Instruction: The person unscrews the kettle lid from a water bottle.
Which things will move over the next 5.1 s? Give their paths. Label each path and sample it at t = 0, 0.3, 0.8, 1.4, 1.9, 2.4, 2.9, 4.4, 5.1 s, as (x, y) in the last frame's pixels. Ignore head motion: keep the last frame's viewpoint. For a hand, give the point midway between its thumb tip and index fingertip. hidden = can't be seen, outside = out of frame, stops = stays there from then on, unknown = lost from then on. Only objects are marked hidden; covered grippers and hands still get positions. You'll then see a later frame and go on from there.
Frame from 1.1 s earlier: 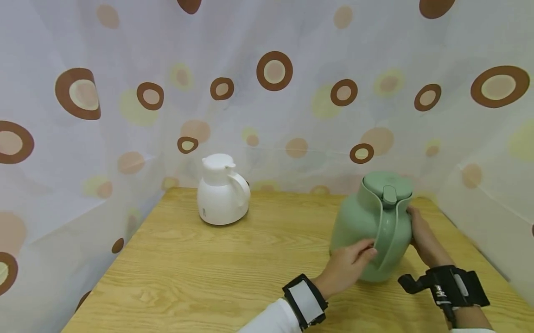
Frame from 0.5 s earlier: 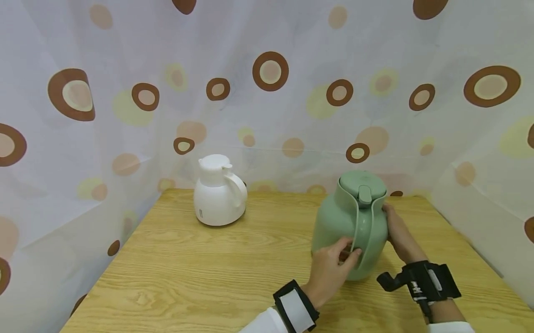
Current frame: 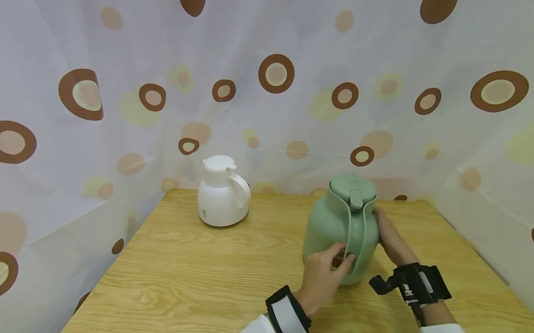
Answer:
green kettle lid: (353, 189) (344, 190) (341, 191) stops
left hand: (356, 248) (350, 251) (348, 253) (348, 249) (348, 242) stops
right hand: (370, 205) (363, 205) (358, 207) (363, 189) (339, 196) (340, 197) (347, 197) (329, 186) (331, 189)

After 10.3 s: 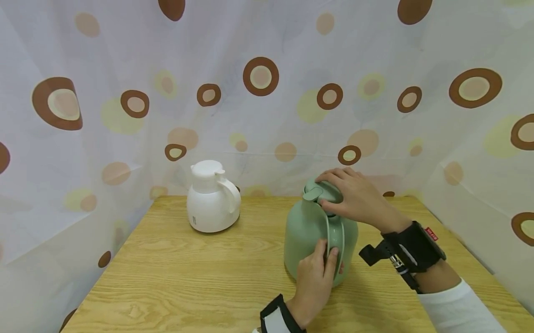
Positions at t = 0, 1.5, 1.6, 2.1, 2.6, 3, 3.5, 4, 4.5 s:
green kettle lid: (325, 191) (325, 190) (325, 190) (325, 191) (325, 190) (325, 190) (328, 186) (341, 174) (363, 186)
right hand: (322, 191) (321, 193) (322, 192) (332, 192) (319, 187) (317, 188) (321, 180) (344, 162) unknown

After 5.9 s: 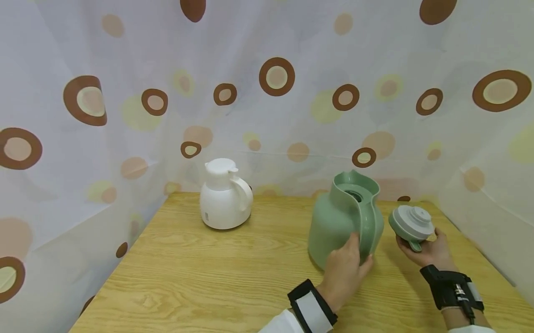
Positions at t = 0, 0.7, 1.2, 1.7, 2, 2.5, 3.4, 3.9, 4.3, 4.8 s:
green kettle lid: (411, 225) (404, 237) (397, 240) stops
left hand: (368, 244) (374, 237) (375, 235) (376, 235) (376, 236) (375, 235) (376, 236) (360, 241) (263, 211) (205, 200)
right hand: (422, 223) (419, 229) (410, 237) (410, 241) (412, 241) (413, 242) (425, 233) (421, 194) (328, 193) (271, 194)

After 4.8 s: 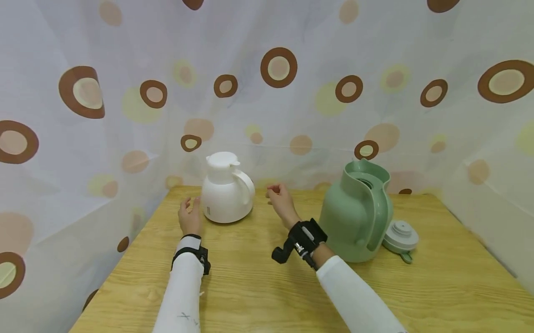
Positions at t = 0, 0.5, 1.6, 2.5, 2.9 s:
white kettle: (227, 192) (227, 193) (230, 198) (239, 210) hidden
white kettle lid: (223, 160) (223, 159) (227, 165) (238, 176) hidden
left hand: (206, 195) (214, 188) (217, 190) (225, 198) unknown
right hand: (273, 188) (255, 184) (252, 195) (256, 212) unknown

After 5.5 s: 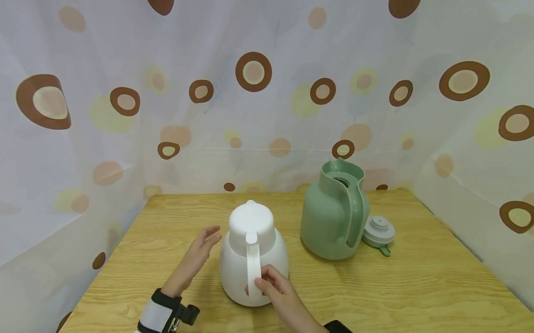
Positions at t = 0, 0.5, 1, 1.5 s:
left hand: (231, 227) (266, 237) (264, 238) unknown

